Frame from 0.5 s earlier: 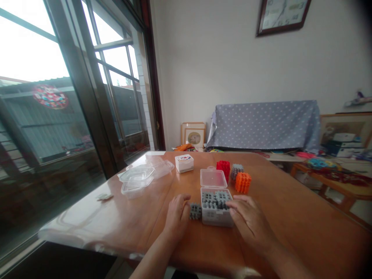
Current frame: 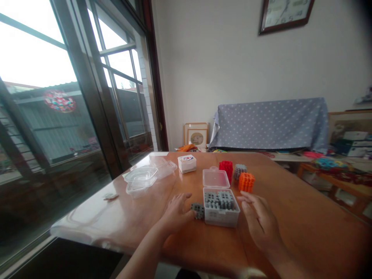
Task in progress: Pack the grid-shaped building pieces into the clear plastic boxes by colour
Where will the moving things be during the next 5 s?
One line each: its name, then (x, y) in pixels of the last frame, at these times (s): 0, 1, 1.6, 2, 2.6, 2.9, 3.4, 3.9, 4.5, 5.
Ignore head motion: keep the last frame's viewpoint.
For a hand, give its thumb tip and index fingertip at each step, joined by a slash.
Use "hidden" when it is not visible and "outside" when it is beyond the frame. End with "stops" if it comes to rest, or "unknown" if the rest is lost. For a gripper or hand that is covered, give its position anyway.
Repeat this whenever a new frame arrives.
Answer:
grey grid piece: (198, 208) (207, 202) (223, 199) (223, 198) (224, 200) (224, 200) hidden hidden hidden hidden
grey grid piece: hidden hidden (197, 209) (197, 209) (197, 209) (197, 209) (196, 209) (194, 198) (222, 195) (222, 199)
left hand: (193, 212)/(191, 197) (209, 215)/(210, 198) (188, 199)/(188, 192) (187, 199)/(187, 193) (187, 200)/(189, 196) (189, 207)/(193, 199) (194, 217)/(196, 203) (195, 208)/(193, 191) (191, 201)/(188, 186) (189, 203)/(190, 195)
right hand: (247, 206)/(242, 196) (222, 199)/(214, 191) (232, 197)/(229, 196) (232, 203)/(228, 203) (233, 207)/(226, 209) (233, 206)/(226, 208) (233, 202)/(228, 202) (219, 197)/(213, 188) (231, 194)/(226, 191) (233, 204)/(227, 200)

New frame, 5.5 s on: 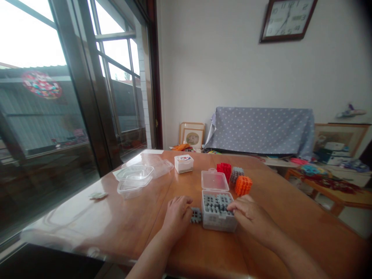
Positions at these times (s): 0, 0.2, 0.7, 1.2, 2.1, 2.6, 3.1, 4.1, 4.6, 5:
grey grid piece: (196, 215) (196, 215) (194, 212) (202, 204) (224, 201) (225, 203) (224, 205) hidden hidden hidden
grey grid piece: hidden hidden hidden (195, 215) (195, 215) (195, 215) (194, 215) (206, 202) (216, 204) (221, 199)
left hand: (187, 210)/(192, 205) (189, 215)/(194, 205) (190, 220)/(194, 205) (199, 216)/(203, 196) (186, 213)/(191, 203) (190, 220)/(194, 207) (191, 223)/(195, 209) (201, 213)/(200, 191) (214, 217)/(208, 189) (220, 203)/(221, 197)
right hand: (235, 211)/(228, 213) (235, 210)/(227, 210) (233, 206)/(227, 205) (223, 203)/(214, 193) (235, 203)/(231, 204) (235, 208)/(229, 207) (235, 209)/(227, 208) (224, 201)/(219, 188) (225, 201)/(221, 195) (229, 200)/(225, 187)

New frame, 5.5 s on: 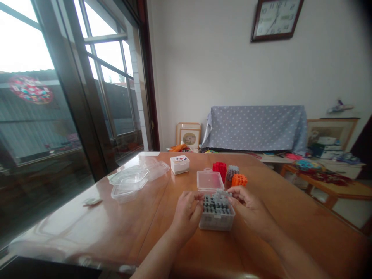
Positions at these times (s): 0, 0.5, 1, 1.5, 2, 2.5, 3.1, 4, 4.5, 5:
grey grid piece: (221, 196) (220, 200) (219, 200) (218, 200) (214, 201) (211, 201) stops
left hand: (200, 203)/(204, 199) (201, 210)/(206, 205) (203, 212)/(207, 211) (203, 212)/(209, 210) (202, 213)/(207, 202) (203, 213)/(205, 201) (203, 213)/(205, 201) (203, 213)/(205, 203) stops
right hand: (230, 198)/(226, 194) (229, 203)/(226, 199) (229, 203)/(226, 201) (228, 202)/(225, 201) (222, 201)/(218, 200) (219, 202)/(215, 200) (215, 202)/(212, 201) (213, 203)/(210, 204) (214, 203)/(212, 205) (214, 202)/(215, 206)

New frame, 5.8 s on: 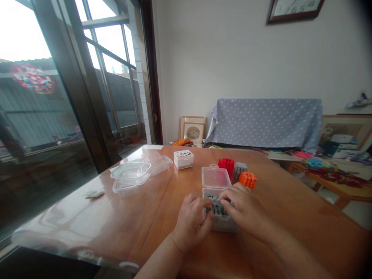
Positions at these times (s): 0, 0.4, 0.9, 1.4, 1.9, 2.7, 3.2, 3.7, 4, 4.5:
grey grid piece: (216, 201) (228, 196) (229, 200) (229, 201) (228, 201) (228, 200) (227, 200) (227, 201) (226, 204) (224, 206)
left hand: (209, 214)/(213, 207) (210, 215)/(214, 209) (211, 214)/(217, 209) (211, 214)/(218, 212) stops
right hand: (224, 201)/(225, 205) (242, 195)/(241, 198) (243, 200)/(242, 204) (239, 202)/(241, 208) (238, 203)/(239, 209) (235, 204)/(239, 211) (235, 204)/(238, 209) (235, 204)/(237, 211) (235, 208)/(231, 211) (230, 210)/(232, 218)

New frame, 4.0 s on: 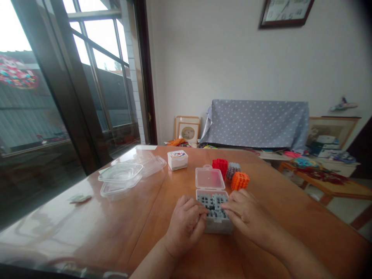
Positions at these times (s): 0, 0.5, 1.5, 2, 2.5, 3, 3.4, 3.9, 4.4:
left hand: (204, 217)/(210, 217) (204, 218)/(210, 216) (208, 225)/(212, 211) (191, 188)/(190, 183) (193, 175)/(199, 177) (202, 196)/(202, 190) (205, 211)/(204, 196) (205, 215)/(200, 193) (207, 225)/(200, 194)
right hand: (228, 210)/(224, 213) (222, 213)/(225, 221) (235, 216)/(227, 205) (238, 217)/(237, 202) (236, 217)/(234, 201) (249, 212)/(237, 200) (240, 218)/(233, 203) (233, 222)/(231, 199) (237, 220)/(232, 200)

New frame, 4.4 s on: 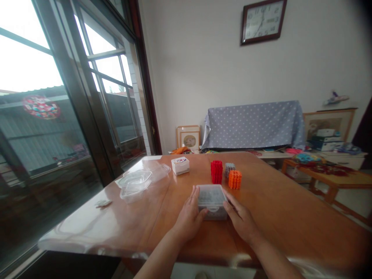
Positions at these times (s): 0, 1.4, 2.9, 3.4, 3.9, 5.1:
clear plastic box with hinged lid: (211, 202) (212, 202) (228, 198) (257, 194) (259, 188) (259, 186)
left hand: (205, 211)/(198, 188) (210, 217)/(202, 191) (227, 206)/(216, 187) (256, 204)/(241, 181) (251, 202)/(240, 181) (258, 192)/(260, 186)
right hand: (226, 204)/(223, 190) (229, 201)/(223, 192) (236, 210)/(236, 194) (263, 204)/(266, 192) (280, 199)/(283, 183) (269, 195)/(269, 186)

